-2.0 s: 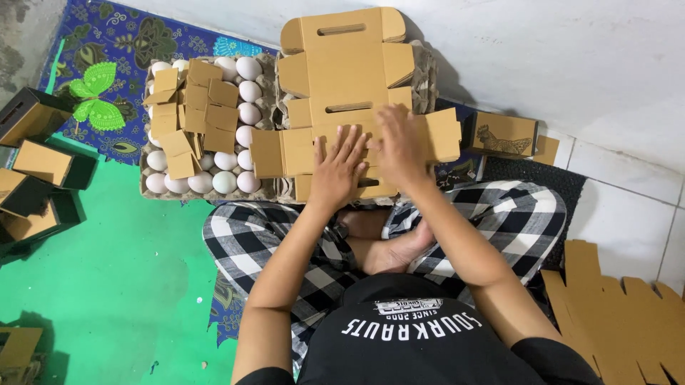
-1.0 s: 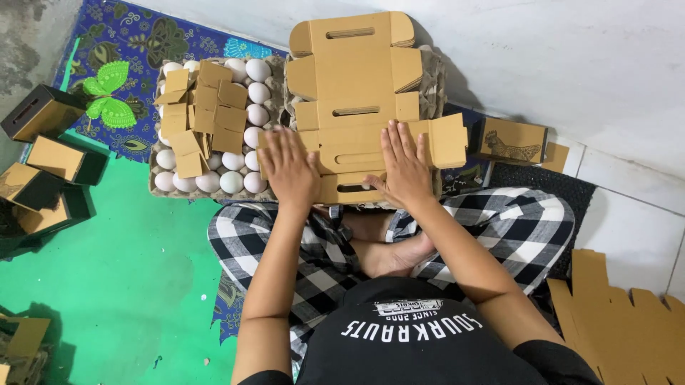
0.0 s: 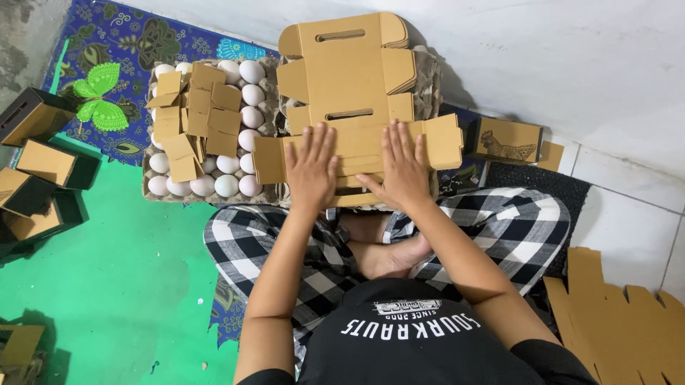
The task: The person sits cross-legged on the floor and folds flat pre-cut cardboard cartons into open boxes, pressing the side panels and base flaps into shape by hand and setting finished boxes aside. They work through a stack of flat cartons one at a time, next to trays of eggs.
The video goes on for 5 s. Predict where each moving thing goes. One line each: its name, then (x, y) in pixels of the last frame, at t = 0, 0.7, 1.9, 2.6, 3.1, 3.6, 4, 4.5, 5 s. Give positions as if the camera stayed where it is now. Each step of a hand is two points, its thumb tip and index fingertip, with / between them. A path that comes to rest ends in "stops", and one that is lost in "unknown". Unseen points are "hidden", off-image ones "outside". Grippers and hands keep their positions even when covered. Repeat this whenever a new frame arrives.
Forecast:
flat brown die-cut cardboard carton: (349, 118) (350, 119) (357, 106) (354, 99) (358, 103) stops
left hand: (337, 157)/(332, 129) (347, 182)/(304, 127) (309, 121)/(284, 124) (367, 139)/(353, 104) (361, 156)/(357, 112) (289, 138)/(248, 126) (377, 141)/(355, 110) (325, 140)/(289, 116) (363, 138)/(334, 103)
right hand: (358, 172)/(386, 129) (362, 172)/(397, 128) (396, 94)/(419, 69) (384, 97)/(411, 75) (334, 157)/(352, 110) (355, 144)/(382, 104) (371, 141)/(383, 103) (394, 132)/(432, 97) (364, 137)/(380, 93)

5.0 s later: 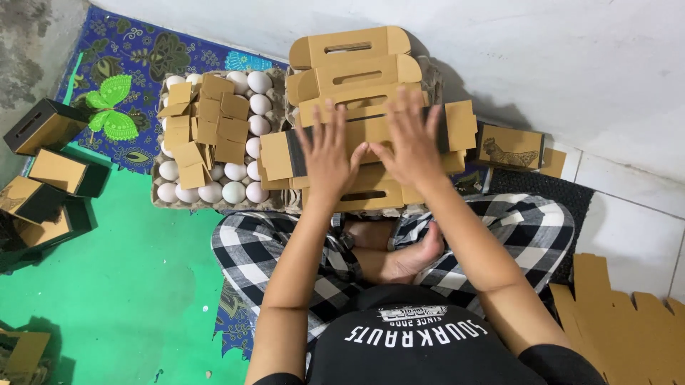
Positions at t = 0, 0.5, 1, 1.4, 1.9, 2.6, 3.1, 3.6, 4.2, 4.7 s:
flat brown die-cut cardboard carton: (362, 109) (361, 108) (356, 121) (355, 124) (354, 121) (361, 131) (361, 148) (359, 146) (353, 149) (357, 151)
left hand: (369, 142)/(341, 107) (330, 170)/(272, 106) (267, 171)/(288, 167) (299, 157)/(309, 137) (357, 150)/(334, 121) (296, 161)/(300, 151) (371, 133)/(354, 108) (361, 148)/(350, 112) (325, 136)/(291, 123) (353, 133)/(335, 104)
right hand: (369, 141)/(386, 97) (416, 140)/(438, 105) (443, 141)/(437, 147) (439, 129)/(428, 110) (389, 74)/(407, 37) (407, 110)/(413, 99) (421, 116)/(413, 127) (336, 148)/(342, 106) (345, 140)/(361, 101) (360, 132)/(366, 100)

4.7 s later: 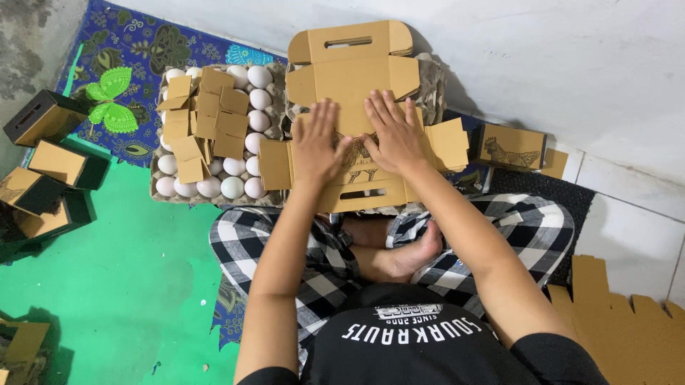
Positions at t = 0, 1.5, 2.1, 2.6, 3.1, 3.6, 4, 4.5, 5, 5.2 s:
flat brown die-cut cardboard carton: (356, 152) (355, 135) stops
left hand: (353, 134)/(335, 104) (326, 125)/(303, 96) (316, 87)/(284, 63) (354, 97)/(342, 67) (327, 88)/(293, 71) (386, 92)/(369, 62) (340, 95)/(299, 68) (378, 88)/(353, 61) (322, 87)/(276, 83) (364, 81)/(328, 47)
right hand: (360, 133)/(366, 100) (392, 123)/(390, 81) (383, 74)/(400, 46) (331, 100)/(339, 64) (349, 94)/(376, 59) (366, 96)/(376, 62) (353, 98)/(378, 60) (369, 93)/(379, 61) (354, 100)/(378, 59) (356, 101)/(379, 60)

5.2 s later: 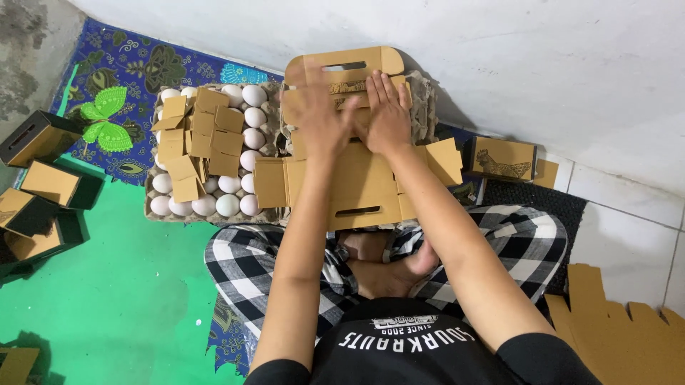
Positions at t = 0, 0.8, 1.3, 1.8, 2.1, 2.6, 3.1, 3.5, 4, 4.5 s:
flat brown die-cut cardboard carton: (349, 144) (349, 144) (348, 156) (325, 184) (329, 185) (292, 148) (297, 150) (294, 147) (296, 148) (298, 152)
left hand: (357, 97)/(322, 65) (350, 114)/(312, 81) (304, 92)/(298, 98) (244, 132)/(239, 135) (248, 141)/(244, 136) (209, 164)/(181, 160) (346, 181)/(339, 145) (351, 162)/(332, 133) (361, 183)/(337, 145) (370, 173)/(338, 142)
right hand: (351, 116)/(372, 76) (344, 114)/(392, 73) (416, 137)/(430, 115) (410, 191)/(430, 196) (421, 203)/(422, 196) (382, 95)/(392, 71) (369, 145)/(385, 110) (392, 185)/(370, 140) (379, 161)/(380, 142) (369, 178)/(378, 145)

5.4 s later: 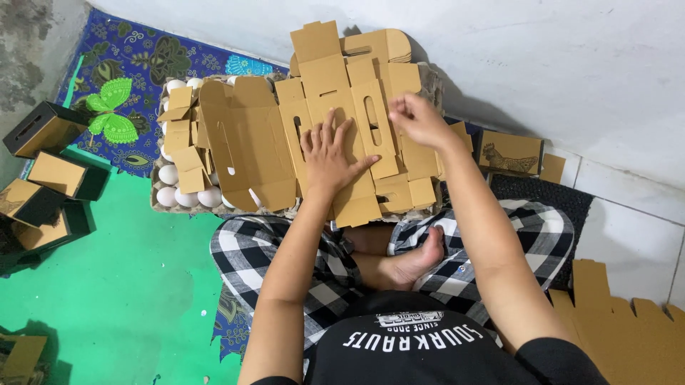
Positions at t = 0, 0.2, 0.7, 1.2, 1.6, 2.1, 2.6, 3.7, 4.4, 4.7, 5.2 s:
left hand: (380, 158)/(349, 120) (379, 160)/(347, 118) (380, 158)/(347, 117) (378, 157)/(346, 119) (378, 159)/(346, 119) (368, 138)/(349, 116) (360, 140)/(346, 114) (334, 179)/(329, 160) (346, 160)/(315, 120) (342, 165)/(315, 122) (330, 168)/(312, 121)
right hand: (393, 116)/(392, 106) (376, 76)/(383, 52) (351, 84)/(367, 82) (365, 85)/(374, 73) (381, 84)/(369, 70) (382, 113)/(384, 102) (340, 111)/(347, 81) (377, 180)/(379, 160) (347, 166)/(365, 123) (358, 165)/(369, 126) (380, 142)/(387, 102)

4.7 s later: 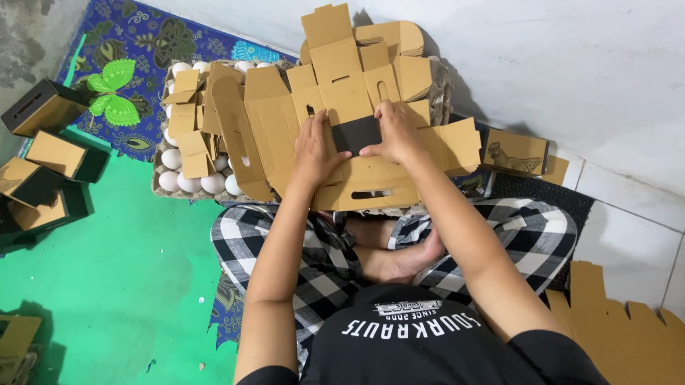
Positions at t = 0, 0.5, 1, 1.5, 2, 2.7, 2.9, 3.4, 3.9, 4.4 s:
flat brown die-cut cardboard carton: (318, 124) (320, 116) (302, 96) (304, 105) (303, 108) (303, 107) (302, 107) (304, 106) (304, 105) (304, 100)
left hand: (350, 156)/(325, 111) (337, 159)/(323, 110) (341, 145)/(331, 136) (339, 151)/(332, 129) (357, 158)/(341, 146) (345, 168)/(340, 139) (354, 163)/(339, 139) (339, 168)/(341, 139) (330, 181)/(324, 133) (305, 158)/(304, 130)
right hand: (366, 157)/(379, 118) (390, 135)/(399, 95) (359, 146)/(376, 130) (373, 136)/(380, 115) (351, 154)/(365, 138) (365, 165)/(370, 128) (351, 163)/(366, 127) (368, 159)/(368, 130) (376, 130)/(377, 113) (371, 147)/(374, 142)

